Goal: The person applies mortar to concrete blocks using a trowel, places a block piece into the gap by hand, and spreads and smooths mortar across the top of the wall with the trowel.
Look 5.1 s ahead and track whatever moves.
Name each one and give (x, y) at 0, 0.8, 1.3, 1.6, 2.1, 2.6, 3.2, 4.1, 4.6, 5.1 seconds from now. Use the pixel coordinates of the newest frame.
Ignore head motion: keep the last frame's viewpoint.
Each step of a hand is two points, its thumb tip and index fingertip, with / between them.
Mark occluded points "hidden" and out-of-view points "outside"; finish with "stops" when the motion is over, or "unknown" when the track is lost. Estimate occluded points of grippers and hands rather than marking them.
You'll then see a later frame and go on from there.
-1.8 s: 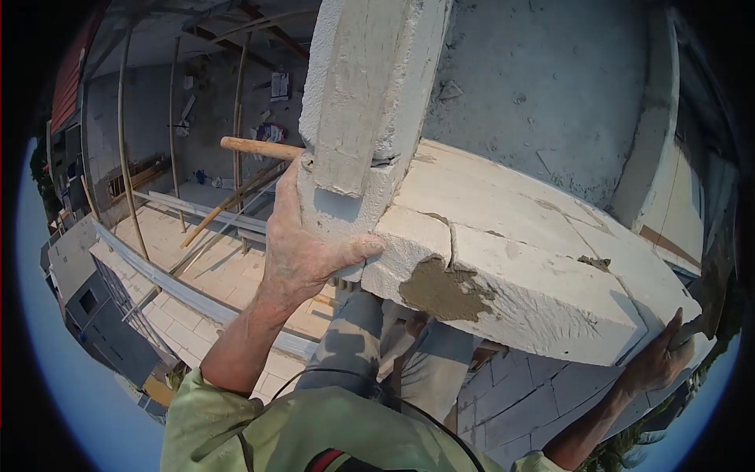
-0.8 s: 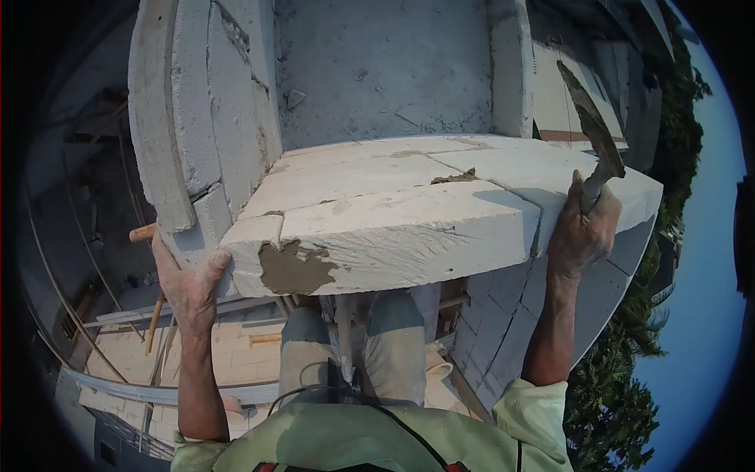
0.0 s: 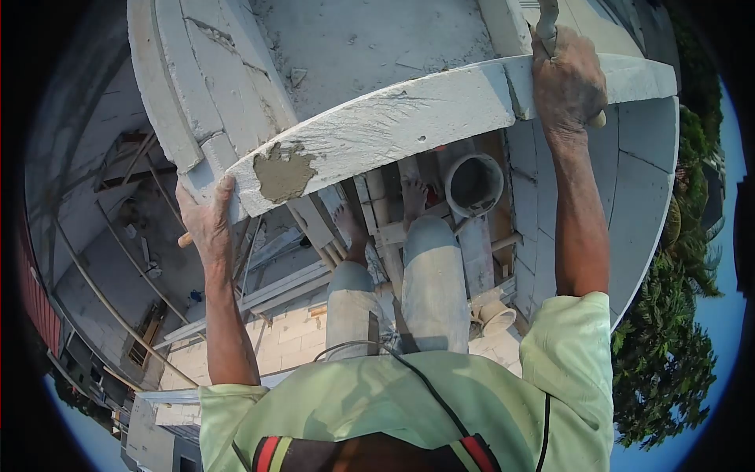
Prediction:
metal trowel with wooden handle: (549, 18) (617, 189) (478, 248) (467, 249) (465, 257) (456, 273) (489, 257) (390, 197) (394, 203) (353, 225)
pale plastic bucket of mortar: (474, 185) (474, 185) (474, 185) (474, 185) (474, 185) (476, 182) (454, 194) (382, 216) (346, 233) (335, 239)
left hand: (231, 174)/(192, 165) (200, 234)/(195, 224) (415, 205)/(405, 200) (448, 190)/(431, 179) (452, 185)/(431, 168) (455, 186)/(450, 182) (426, 208)/(422, 203) (364, 242)/(358, 234) (334, 259)/(334, 256) (332, 272)/(309, 261)
right hand: (532, 34)/(551, 40) (583, 197)/(584, 207) (461, 265)/(463, 270) (450, 264)/(454, 278) (449, 270)/(450, 277) (443, 285)/(442, 293) (471, 267)/(471, 271) (397, 217)/(405, 199) (425, 231)/(423, 209) (383, 219)/(372, 208)

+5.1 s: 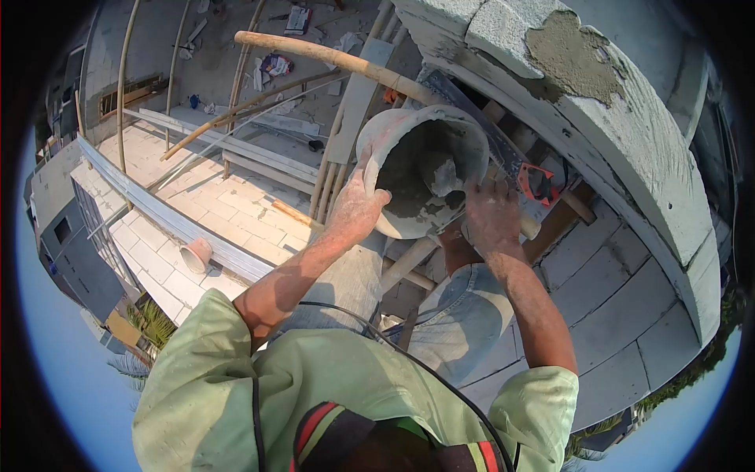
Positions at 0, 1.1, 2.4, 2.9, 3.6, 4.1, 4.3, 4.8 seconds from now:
metal trowel with wooden handle: (446, 177) (410, 185) (560, 179) (589, 168) (568, 179) (535, 106) (552, 109) (538, 118)
pale plastic bucket of mortar: (423, 170) (404, 156) (418, 148) (414, 153) (414, 154) (408, 154) stops
left hand: (385, 197)/(367, 160) (354, 192)/(339, 149) (371, 180)/(374, 176) (366, 186)/(360, 175) (364, 186)/(360, 178) (360, 189)/(357, 179) stops
right hand: (478, 204)/(481, 183) (446, 207)/(442, 183) (548, 233)/(573, 237) (563, 226)/(585, 221) (528, 237)/(558, 221) (512, 173)/(538, 184) (518, 185)/(544, 192) (503, 186)/(533, 210)

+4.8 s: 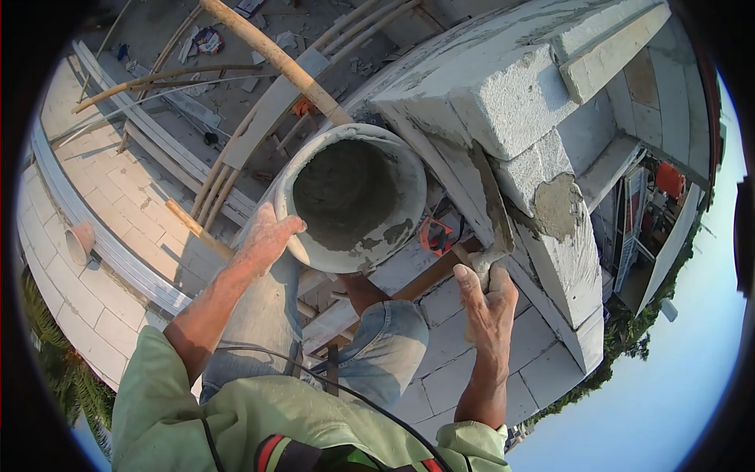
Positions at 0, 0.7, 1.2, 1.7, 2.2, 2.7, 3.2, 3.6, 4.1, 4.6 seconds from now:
metal trowel with wooden handle: (498, 218) (407, 234) (352, 196) (327, 202) (363, 204) (396, 197) (369, 210) (346, 217) (357, 243) (588, 217)
pale plastic bucket of mortar: (349, 198) (355, 193) (354, 190) (354, 190) (350, 180) (351, 178) (343, 181) (342, 185) (318, 183) (287, 185)
left hand: (293, 227)/(289, 209) (301, 230)/(287, 210) (305, 226)/(290, 205) (303, 224)/(288, 198) (296, 215)/(285, 188) (295, 217)/(283, 148) (300, 219)/(291, 155) (293, 225)/(288, 167) (262, 217)/(254, 166) (228, 221)/(220, 183)
right hand: (458, 267)/(472, 284) (419, 277)/(437, 268) (382, 221)/(390, 202) (361, 229)/(368, 213) (382, 251)/(395, 223) (417, 242)/(433, 225) (388, 233)/(401, 204) (352, 237)/(367, 227) (393, 304)/(382, 298) (550, 310)/(587, 277)

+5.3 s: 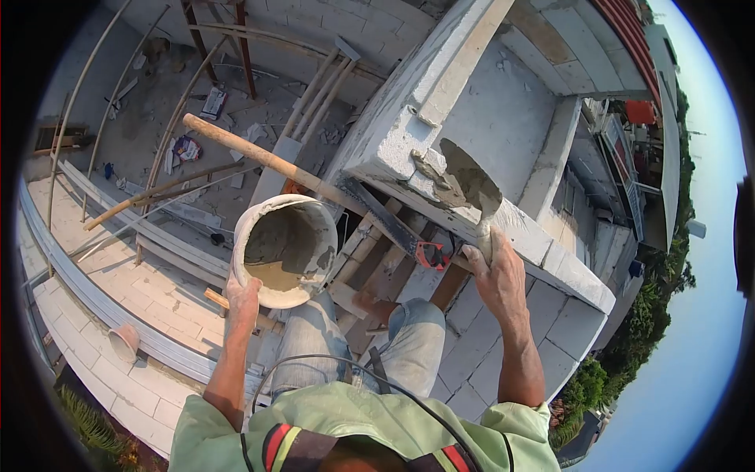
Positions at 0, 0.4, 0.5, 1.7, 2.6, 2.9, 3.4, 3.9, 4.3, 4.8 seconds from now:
metal trowel with wooden handle: (479, 189) (434, 227) (429, 218) (465, 222) (461, 225) (450, 216) (495, 250) (509, 252) (421, 209) (533, 331)
pale plastic bucket of mortar: (285, 250) (279, 250) (278, 251) (281, 250) (297, 250) (297, 251) (305, 250) (314, 256) (297, 260) (316, 247)
left hand: (257, 282)/(248, 264) (248, 282)/(239, 260) (247, 285)/(238, 262) (246, 282)/(237, 256) (257, 277)/(251, 248) (253, 279)/(249, 248) (260, 274)/(257, 241) (267, 278)/(263, 257) (250, 282)/(247, 260) (259, 262)/(264, 231)
right hand: (467, 249)/(485, 234) (429, 258)/(416, 272) (418, 247)/(411, 266) (441, 253)/(436, 269) (441, 256)/(436, 269) (427, 242)/(423, 255) (470, 275)/(469, 279) (481, 274)/(472, 266) (394, 228)/(382, 245) (515, 339)/(496, 341)

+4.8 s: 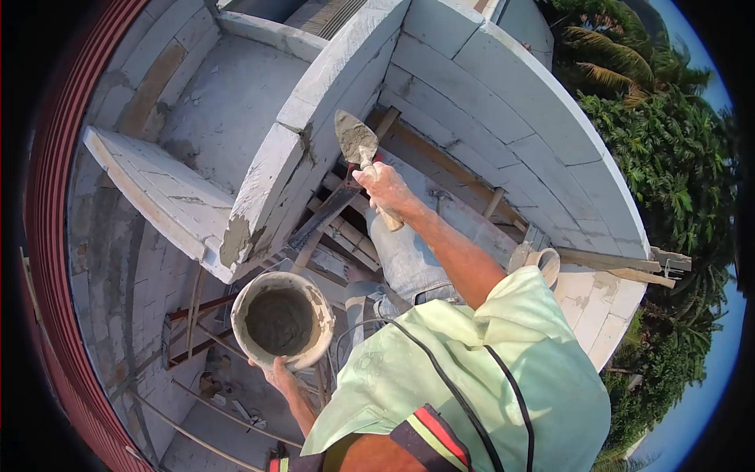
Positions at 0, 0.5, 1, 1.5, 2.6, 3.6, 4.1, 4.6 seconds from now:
metal trowel with wooden handle: (359, 143) (477, 273) (476, 283) (504, 294) (496, 298) (573, 208) (454, 167) (410, 192)
pale plastic bucket of mortar: (282, 321) (281, 297) (292, 283) (299, 269) (302, 276) (328, 260) (407, 190) (407, 197)
left hand: (280, 360)/(268, 351) (273, 338)/(262, 327) (277, 322)/(269, 311) (280, 306)/(273, 297) (284, 312)/(279, 300) (314, 296)/(308, 287) (397, 228)/(364, 204) (398, 240)/(364, 214)
right hand: (354, 175)/(368, 184) (468, 290)/(479, 294) (471, 303)/(481, 302) (490, 321)/(502, 317) (483, 327)/(493, 323) (556, 228)/(561, 233) (489, 198)/(490, 181) (440, 211)/(438, 202)

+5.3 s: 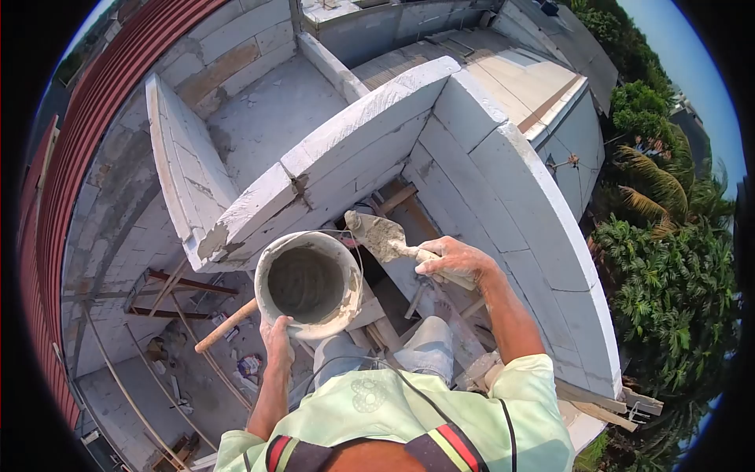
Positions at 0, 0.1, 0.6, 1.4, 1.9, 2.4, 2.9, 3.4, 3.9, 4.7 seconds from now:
metal trowel with wooden handle: (385, 240) (419, 194) (478, 73) (478, 71) (458, 81) (472, 80) (482, 97) (466, 85) (507, 192) (513, 284)
pale plastic bucket of mortar: (308, 284) (293, 298) (250, 365) (266, 374) (268, 380) (265, 375) (267, 379) (265, 379) (269, 328) (355, 262)
left hand: (287, 319)/(279, 301) (276, 333)/(268, 319) (249, 395)/(241, 390) (267, 407)/(258, 399) (264, 410)/(260, 408) (265, 406)/(258, 401) (268, 407)/(259, 402) (270, 410)/(259, 404) (263, 367)/(259, 360) (329, 297)/(316, 280)
right hand: (419, 271)/(423, 268) (446, 229)/(453, 228) (486, 97)/(492, 93) (485, 99)/(493, 92) (459, 82)/(464, 92) (471, 84)/(479, 96) (481, 97)/(490, 107) (464, 89)/(476, 97) (499, 212)/(505, 220) (494, 317)/(502, 309)

